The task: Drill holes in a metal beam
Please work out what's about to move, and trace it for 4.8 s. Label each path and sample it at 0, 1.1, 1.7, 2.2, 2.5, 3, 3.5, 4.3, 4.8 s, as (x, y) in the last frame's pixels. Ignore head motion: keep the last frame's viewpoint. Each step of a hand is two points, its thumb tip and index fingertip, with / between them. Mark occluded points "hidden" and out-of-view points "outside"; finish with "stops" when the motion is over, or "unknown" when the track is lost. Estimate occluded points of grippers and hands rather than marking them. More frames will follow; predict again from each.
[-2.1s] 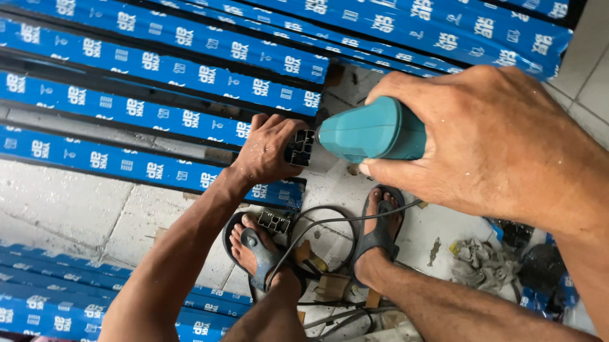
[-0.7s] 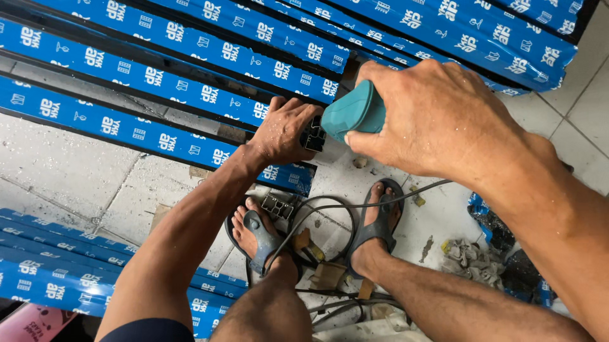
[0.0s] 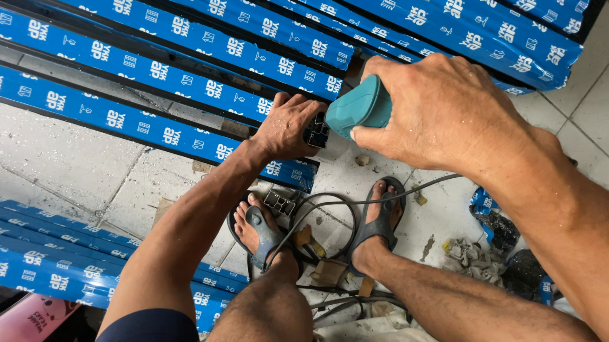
teal corded electric drill: (360, 108) (411, 121) (482, 184) (481, 202) (476, 210) (470, 205) (462, 208) (470, 213) (475, 213)
blue-wrapped aluminium beam: (160, 72) (133, 63) (141, 80) (165, 96) stops
blue-wrapped aluminium beam: (211, 40) (211, 40) (211, 40) (162, 7) (163, 8) (163, 14) (176, 17) (211, 30) (228, 36)
left hand: (316, 149)/(326, 112) (313, 150)/(327, 108) (319, 159)/(323, 113) (311, 111)/(311, 68) (318, 111)/(325, 66) (319, 116)/(322, 73) (328, 119)/(336, 67) (324, 120)/(339, 70) (325, 119)/(342, 70)
right hand: (357, 132)/(371, 91) (413, 162)/(425, 89) (491, 213)/(504, 159) (482, 234)/(500, 169) (484, 244)/(495, 177) (476, 239)/(484, 174) (468, 242)/(472, 179) (474, 239)/(474, 187) (460, 248)/(476, 182)

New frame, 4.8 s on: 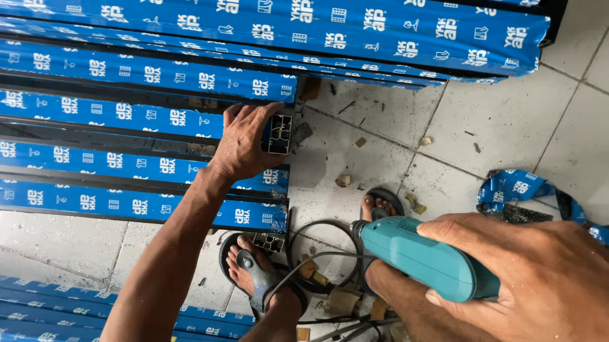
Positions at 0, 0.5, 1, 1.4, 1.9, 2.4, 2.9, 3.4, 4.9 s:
teal corded electric drill: (426, 256) (427, 260) (427, 262) (427, 263) (427, 263) (427, 253) (355, 130) (309, 114) (264, 103)
blue-wrapped aluminium beam: (145, 115) (150, 116) (151, 116) (152, 117) (151, 116) (138, 114) (103, 116) (105, 117) (173, 121)
left hand: (282, 156)/(281, 107) (282, 157)/(283, 113) (283, 156)/(281, 116) (283, 155)/(282, 115) (282, 155)/(281, 116) (284, 158)/(283, 115) (283, 157)/(281, 116) (286, 159)/(283, 115) (288, 156)/(271, 126)
right hand: (415, 299)/(423, 219) (410, 300)/(425, 224) (428, 304)/(426, 225) (429, 310)/(425, 227) (431, 299)/(423, 227) (429, 292)/(430, 219) (351, 180)/(362, 99) (311, 149)/(315, 88) (275, 126)/(278, 76)

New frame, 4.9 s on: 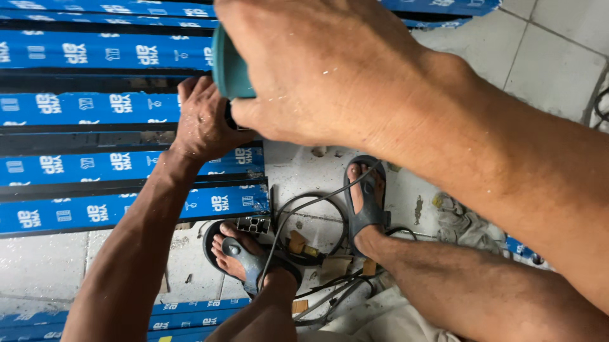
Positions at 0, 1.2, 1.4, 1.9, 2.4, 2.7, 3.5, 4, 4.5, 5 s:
teal corded electric drill: (231, 63) (248, 76) (246, 66) (295, 13) (282, 63) (264, 93) (250, 101) (232, 105) (214, 116) (213, 119)
blue-wrapped aluminium beam: (119, 107) (77, 103) (78, 100) (106, 103) (90, 101) (60, 101) (44, 103) (46, 102) (81, 101) (84, 103)
left hand: (261, 130)/(237, 99) (257, 131)/(244, 84) (260, 126)/(243, 82) (253, 128)/(247, 85) (255, 130)/(245, 85) (261, 130)/(247, 84) (264, 131)/(246, 85) (266, 129)/(248, 83) (250, 132)/(246, 94) (251, 131)/(247, 92)
right hand: (249, 90)/(244, 25) (267, 107)/(273, 66) (254, 102)/(273, 40) (296, 68)/outside (286, 112)/(298, 30) (269, 138)/(278, 63) (262, 144)/(267, 70) (233, 140)/(269, 93) (237, 141)/(222, 75) (231, 140)/(222, 77)

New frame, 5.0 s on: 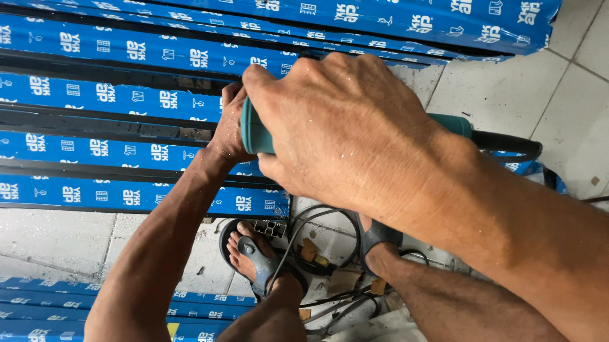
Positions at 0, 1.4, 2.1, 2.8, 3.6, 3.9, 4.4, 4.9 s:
teal corded electric drill: (259, 128) (263, 127) (263, 128) (448, 153) (427, 163) (421, 164) (423, 164) (419, 168)
blue-wrapped aluminium beam: (138, 97) (129, 95) (103, 92) (76, 102) (111, 109) stops
blue-wrapped aluminium beam: (147, 52) (147, 52) (147, 52) (147, 52) (65, 43) (60, 40) (72, 56) (101, 61)
left hand: (281, 139)/(283, 102) (274, 122)/(272, 113) (278, 127)/(276, 104) (288, 150)/(278, 103) (283, 128)/(261, 81) (291, 110)/(267, 61) (288, 121)/(263, 75) (286, 106)/(281, 49)
right hand: (272, 148)/(273, 91) (271, 157)/(272, 88) (270, 157)/(280, 111) (459, 182)/(476, 138) (435, 183)/(443, 153) (431, 185)/(437, 150) (430, 184)/(439, 153) (428, 186)/(434, 156)

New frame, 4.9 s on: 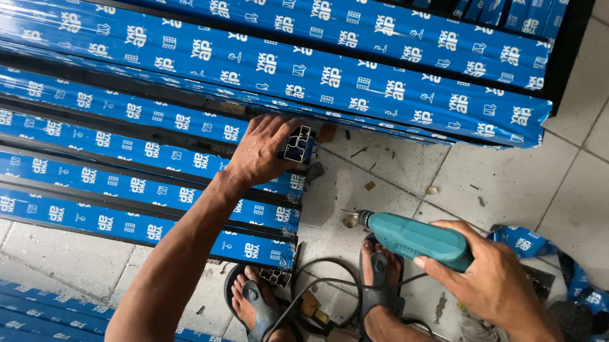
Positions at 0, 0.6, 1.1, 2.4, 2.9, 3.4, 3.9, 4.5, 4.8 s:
teal corded electric drill: (417, 240) (417, 240) (421, 238) (420, 238) (420, 237) (430, 236) (390, 144) (343, 122) (331, 120)
blue-wrapped aluminium beam: (154, 116) (179, 107) (216, 97) (226, 96) (217, 98) (195, 98) (75, 117) (64, 127) (68, 126)
right hand: (424, 261)/(433, 231) (422, 262)/(432, 229) (427, 259)/(437, 224) (427, 260)/(435, 221) (427, 261)/(435, 220) (437, 265)/(450, 221) (391, 176)/(407, 111) (339, 154)/(356, 86) (326, 150)/(346, 79)

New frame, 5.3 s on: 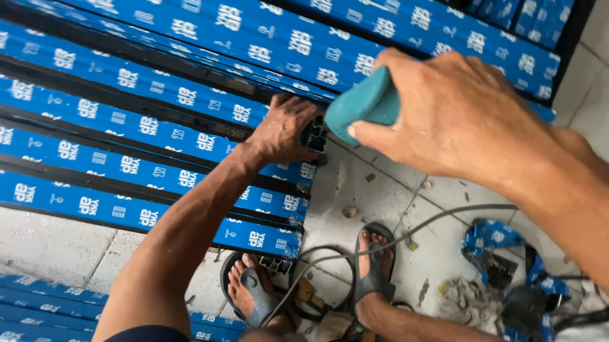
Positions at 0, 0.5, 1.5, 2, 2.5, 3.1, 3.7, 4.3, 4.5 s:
teal corded electric drill: (364, 106) (361, 102) (359, 102) (359, 104) (361, 122) (332, 128) stops
blue-wrapped aluminium beam: (162, 89) (204, 101) (200, 100) (168, 90) (156, 90) stops
right hand: (357, 132)/(380, 73) (349, 126)/(375, 70) (353, 122)/(377, 72) (353, 130)/(376, 101) (356, 160)/(379, 89) (330, 155)/(354, 116) (332, 152)/(357, 106) (331, 155)/(351, 101) (330, 154)/(354, 109)

